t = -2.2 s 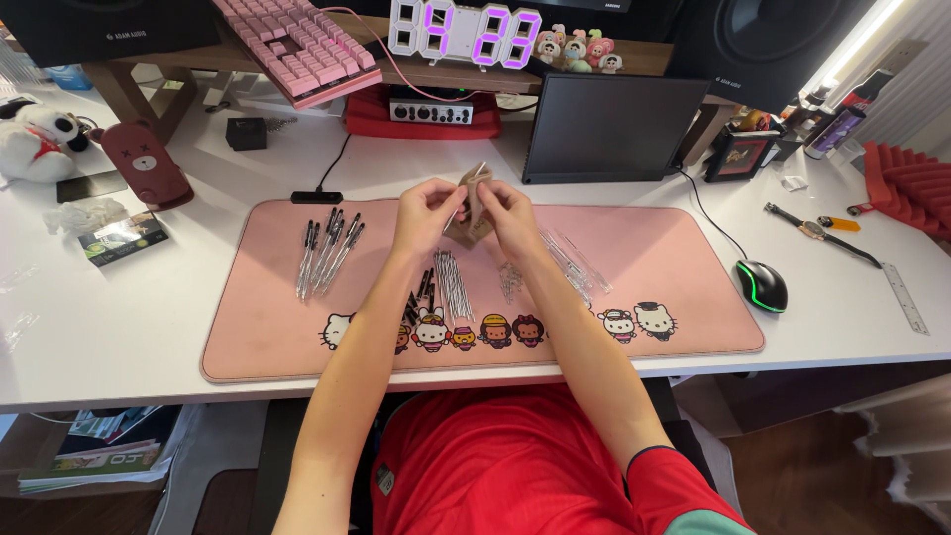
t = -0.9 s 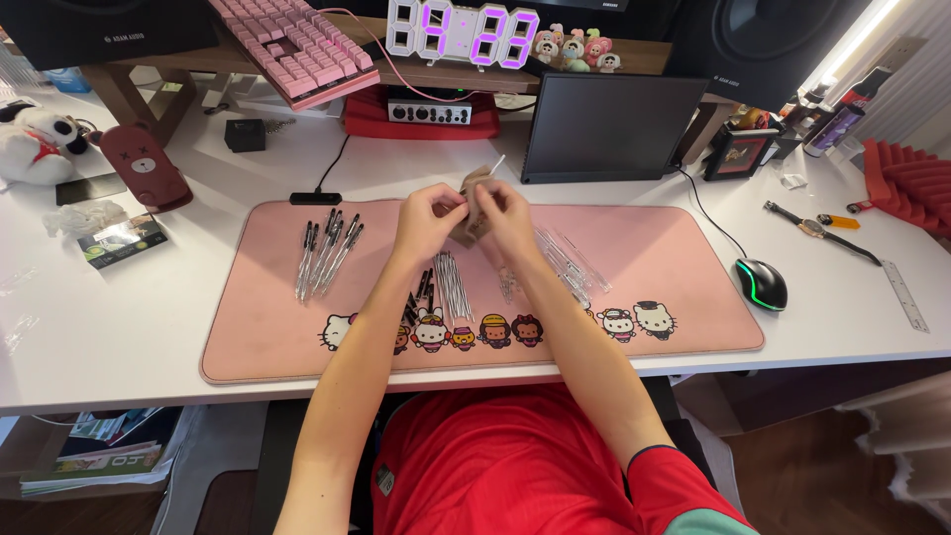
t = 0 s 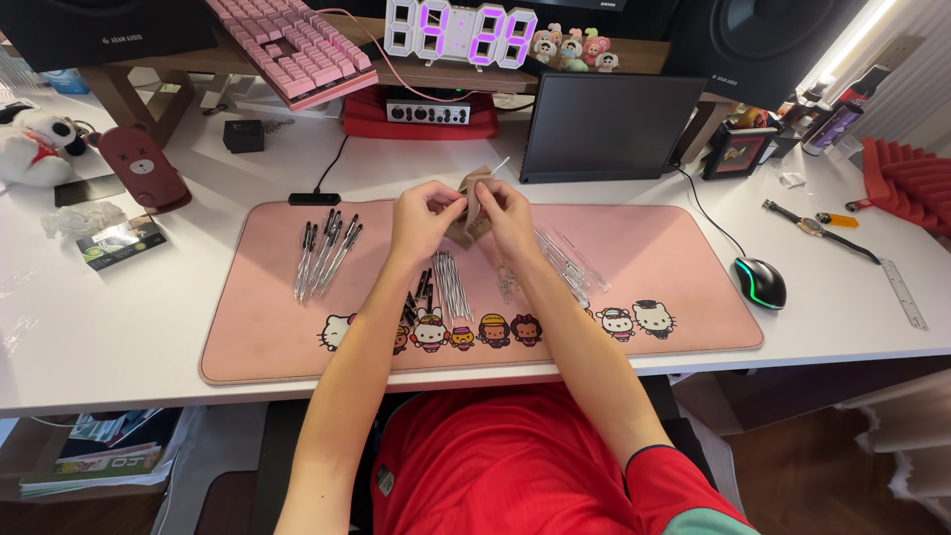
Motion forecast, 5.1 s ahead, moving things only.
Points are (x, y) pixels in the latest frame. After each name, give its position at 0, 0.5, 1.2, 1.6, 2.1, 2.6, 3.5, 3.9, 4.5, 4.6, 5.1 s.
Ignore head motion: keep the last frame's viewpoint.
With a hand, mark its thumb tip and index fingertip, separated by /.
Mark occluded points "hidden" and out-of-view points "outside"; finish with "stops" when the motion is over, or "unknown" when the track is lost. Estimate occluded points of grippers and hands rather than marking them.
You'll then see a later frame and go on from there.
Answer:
thin white pen refill: (478, 186) (476, 192) (479, 194) (485, 186) (478, 186) (477, 194) (452, 181) (436, 190) (459, 209) (468, 199) (473, 197)
left hand: (465, 202)/(464, 196) (465, 204)/(466, 198) (470, 206)/(471, 201) (464, 201)/(463, 197) (468, 200)/(467, 196) (468, 202)/(466, 196) (452, 180)/(450, 174) (430, 171)/(432, 169) (469, 198)/(459, 195) (471, 200)/(461, 199) (468, 206)/(467, 205)
right hand: (474, 183)/(473, 195) (483, 177)/(481, 193) (494, 171)/(491, 185) (515, 167)/(509, 181) (479, 178)/(477, 192) (498, 172)/(495, 189) (489, 177)/(491, 192) (494, 175)/(495, 190) (468, 185)/(465, 194) (479, 180)/(476, 191) (497, 172)/(496, 189)

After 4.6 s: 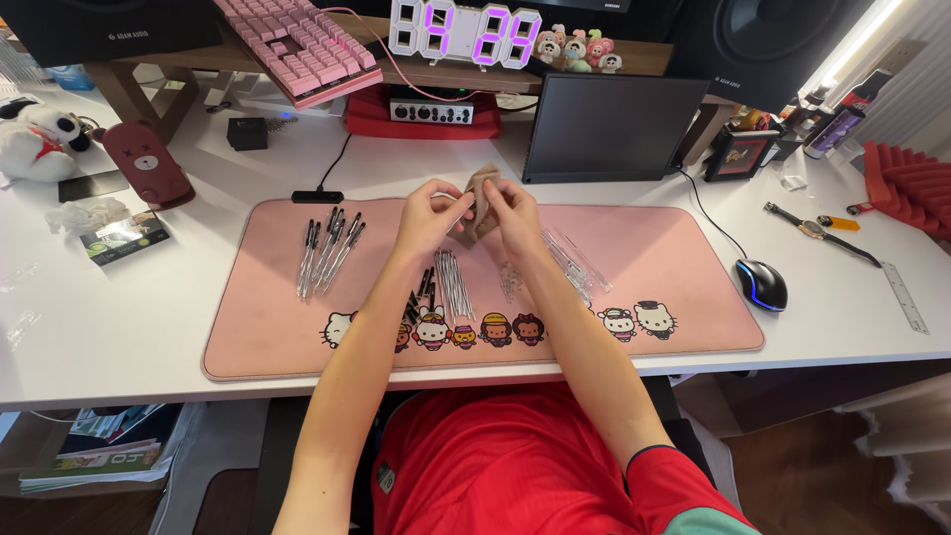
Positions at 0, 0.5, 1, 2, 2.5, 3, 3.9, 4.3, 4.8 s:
left hand: (474, 200)/(464, 199) (471, 205)/(470, 204) (458, 197)/(459, 198) (472, 203)/(472, 204) (465, 193)/(463, 185) (468, 188)/(469, 177) (476, 195)/(467, 197) (477, 198)/(471, 202) (467, 210)/(469, 207)
right hand: (482, 180)/(479, 191) (501, 172)/(499, 189) (512, 169)/(508, 185) (491, 176)/(488, 188) (495, 172)/(494, 192) (497, 173)/(497, 188) (479, 179)/(476, 192) (483, 182)/(479, 191) (502, 171)/(498, 186)

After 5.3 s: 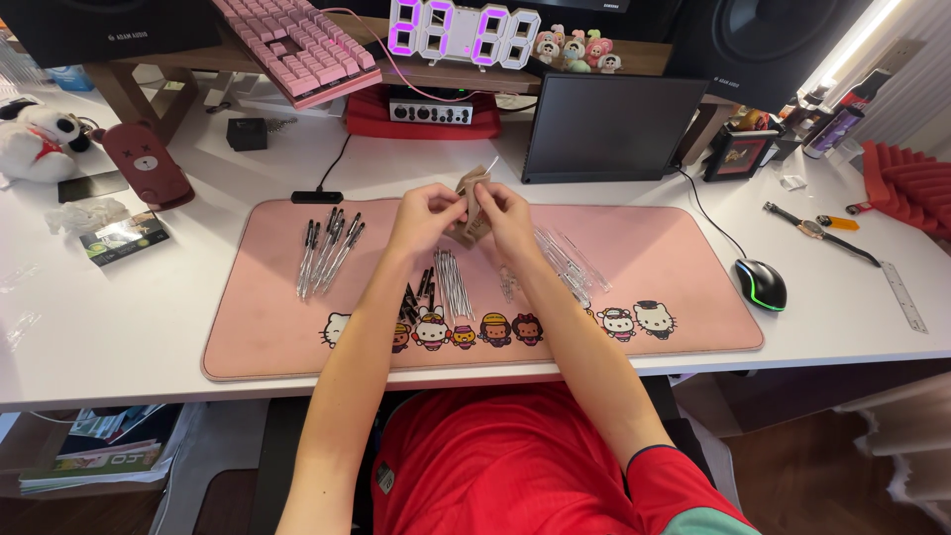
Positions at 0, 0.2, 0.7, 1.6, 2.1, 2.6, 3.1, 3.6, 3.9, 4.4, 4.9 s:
thin white pen refill: (474, 190) (474, 190) (476, 195) (440, 154) (457, 162) (500, 183) (499, 192) (502, 187) (518, 182) (521, 181) (496, 187)
clear pen barrel: hidden hidden hidden (413, 242) hidden hidden hidden (425, 208) (450, 207) (461, 223) (460, 220)
left hand: (470, 204)/(467, 201) (470, 206)/(468, 204) (469, 204)/(468, 205) (430, 173)/(430, 176) (445, 181)/(445, 182) (454, 194)/(453, 195) (429, 221)/(415, 220) (427, 215)/(416, 217) (457, 200)/(457, 200) (468, 218)/(472, 217) (469, 213)/(471, 215)
right hand: (475, 184)/(471, 193) (472, 185)/(469, 193) (498, 173)/(494, 188) (483, 185)/(486, 179) (461, 199)/(461, 185) (505, 175)/(496, 173) (511, 175)/(516, 162) (518, 174)/(524, 159) (537, 170)/(548, 157) (547, 169)/(556, 158) (515, 175)/(525, 160)

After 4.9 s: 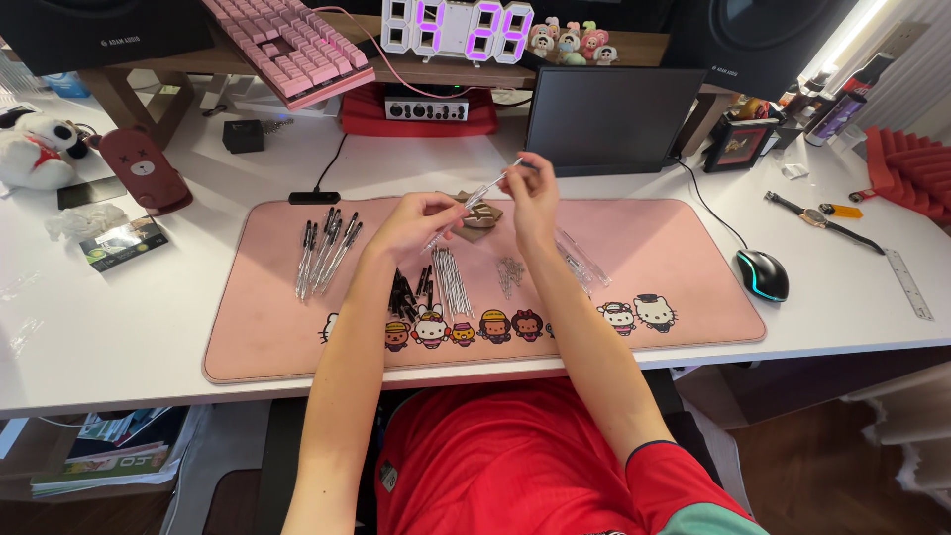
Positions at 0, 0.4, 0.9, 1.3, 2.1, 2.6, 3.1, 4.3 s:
thin white pen refill: (492, 183) (457, 211) (451, 209) (447, 209) (407, 205) (407, 220) (406, 236) (406, 236)
clear pen barrel: (456, 217) (454, 213) (449, 210) (446, 210) (407, 205) (407, 219) (406, 236) (406, 236)
left hand: (466, 210)/(469, 211) (461, 205)/(464, 207) (457, 201)/(459, 204) (454, 197)/(456, 199) (411, 212)/(400, 202) (413, 221)/(402, 211) (412, 185)/(406, 187) (400, 178)/(398, 179)
right hand: (512, 170)/(521, 154) (487, 180)/(483, 176) (477, 184)/(474, 174) (474, 190)/(471, 168) (478, 186)/(477, 174) (478, 186)/(477, 175) (424, 249)/(425, 250) (428, 290)/(419, 285)

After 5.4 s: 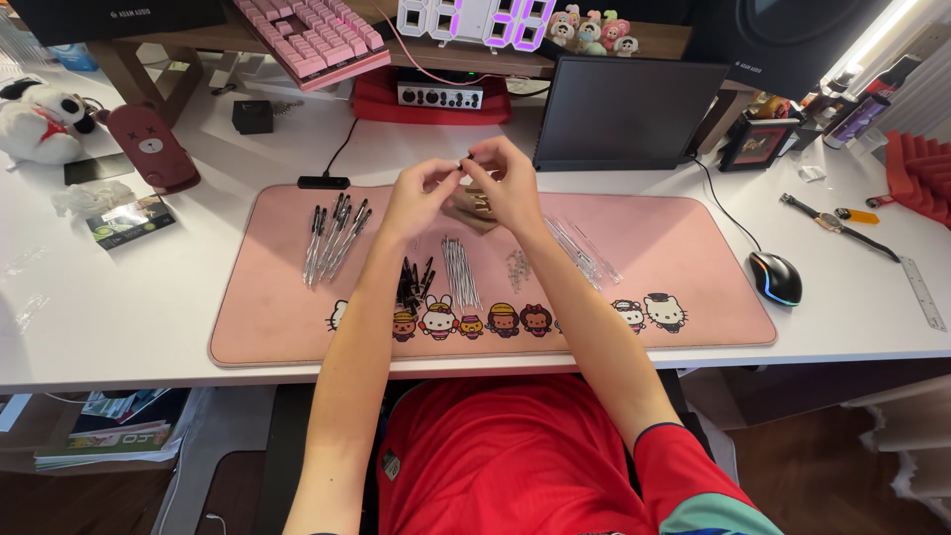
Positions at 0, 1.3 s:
brown cleaning cloth: (473, 210) (477, 190)
left hand: (463, 175)/(467, 170) (468, 189)/(471, 191)
right hand: (463, 163)/(471, 153) (484, 168)/(475, 174)

